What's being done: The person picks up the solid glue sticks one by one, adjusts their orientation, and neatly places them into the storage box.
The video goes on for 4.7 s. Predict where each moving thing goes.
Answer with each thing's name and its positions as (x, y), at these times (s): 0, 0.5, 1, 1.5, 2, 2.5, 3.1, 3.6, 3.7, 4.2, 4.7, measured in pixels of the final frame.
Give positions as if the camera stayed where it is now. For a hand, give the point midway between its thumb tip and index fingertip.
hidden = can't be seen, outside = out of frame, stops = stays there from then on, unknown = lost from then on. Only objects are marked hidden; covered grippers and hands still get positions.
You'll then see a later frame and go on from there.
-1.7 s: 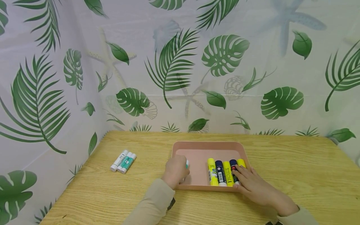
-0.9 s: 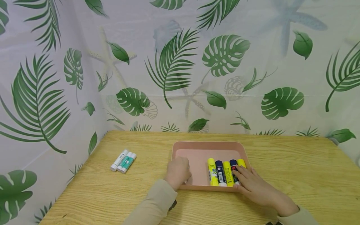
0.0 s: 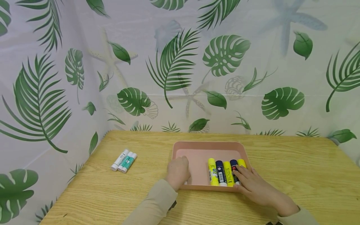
left hand: (191, 166) (190, 165) (194, 160) (197, 156) (196, 148) (178, 146) (158, 145) (149, 148) (148, 149) (144, 154) (144, 157)

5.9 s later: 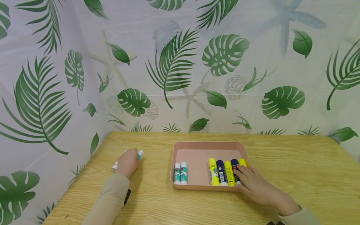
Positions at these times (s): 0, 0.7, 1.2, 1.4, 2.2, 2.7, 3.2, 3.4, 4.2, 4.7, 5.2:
teal and white glue stick: (137, 159) (148, 152) (161, 149) (168, 150) (185, 153) (190, 159) (193, 167) (193, 170) hidden hidden hidden
left hand: (148, 155) (157, 148) (169, 147) (176, 147) (193, 147) (196, 157) (199, 163) stops

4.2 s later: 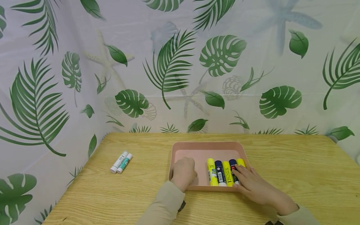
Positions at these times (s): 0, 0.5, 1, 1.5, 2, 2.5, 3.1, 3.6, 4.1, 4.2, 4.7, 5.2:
left hand: (197, 167) (195, 167) (197, 166) (204, 154) (206, 150) (203, 151) (181, 149) (162, 146) (152, 149) (150, 150) (141, 156) (139, 158)

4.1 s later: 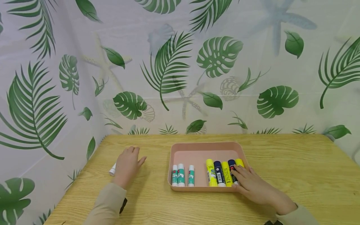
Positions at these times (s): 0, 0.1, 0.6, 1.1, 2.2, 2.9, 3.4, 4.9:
teal and white glue stick: (124, 165) (124, 165) (124, 165) (124, 165) (129, 165) (129, 163) (130, 159) (166, 155)
left hand: (151, 151) (149, 152) (140, 158) (138, 160) (140, 161) (141, 159) (141, 156) (173, 152)

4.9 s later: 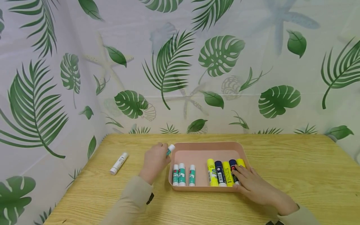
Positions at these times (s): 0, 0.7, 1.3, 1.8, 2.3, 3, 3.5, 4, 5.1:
teal and white glue stick: (167, 153) (189, 161) (198, 172) hidden hidden hidden hidden hidden (196, 175)
left hand: (174, 151) (194, 159) (203, 166) (203, 169) (202, 169) (201, 169) (203, 167) (207, 161) (201, 150)

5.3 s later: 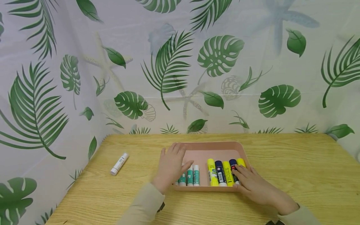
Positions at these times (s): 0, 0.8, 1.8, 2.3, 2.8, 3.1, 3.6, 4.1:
white glue stick: (119, 164) (119, 164) (119, 163) (120, 163) (131, 157) (144, 154) (177, 155) (203, 170)
left hand: (194, 150) (156, 147) (132, 160) (132, 161) (143, 156) (154, 154) (183, 156) (206, 166)

